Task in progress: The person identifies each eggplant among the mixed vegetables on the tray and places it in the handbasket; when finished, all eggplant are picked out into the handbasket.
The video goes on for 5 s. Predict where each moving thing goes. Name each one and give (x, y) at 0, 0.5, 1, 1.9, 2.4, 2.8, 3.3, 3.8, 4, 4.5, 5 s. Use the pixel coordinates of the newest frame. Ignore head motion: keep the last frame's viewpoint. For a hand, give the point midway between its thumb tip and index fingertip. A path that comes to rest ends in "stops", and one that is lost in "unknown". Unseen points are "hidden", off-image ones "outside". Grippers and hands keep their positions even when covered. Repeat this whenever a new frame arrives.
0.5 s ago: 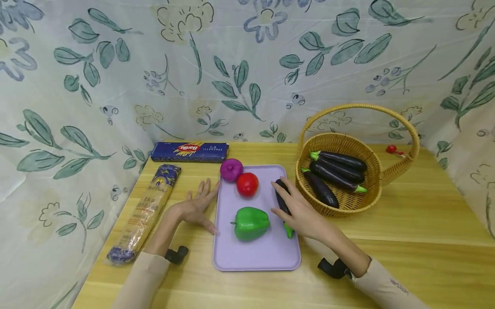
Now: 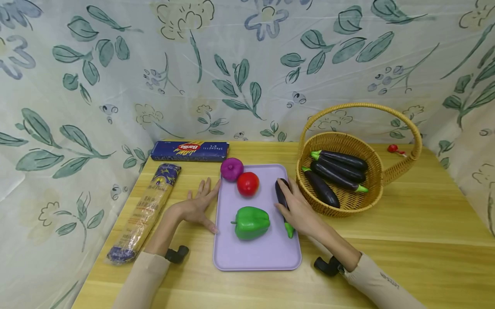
dark purple eggplant with green stem: (284, 206) (284, 207) (282, 209) (296, 208) (323, 182) (340, 169) (345, 161) (341, 164) stops
right hand: (281, 192) (280, 194) (277, 196) (288, 197) (315, 171) (329, 158) (332, 153) (331, 158) (330, 158) (331, 159) (333, 160)

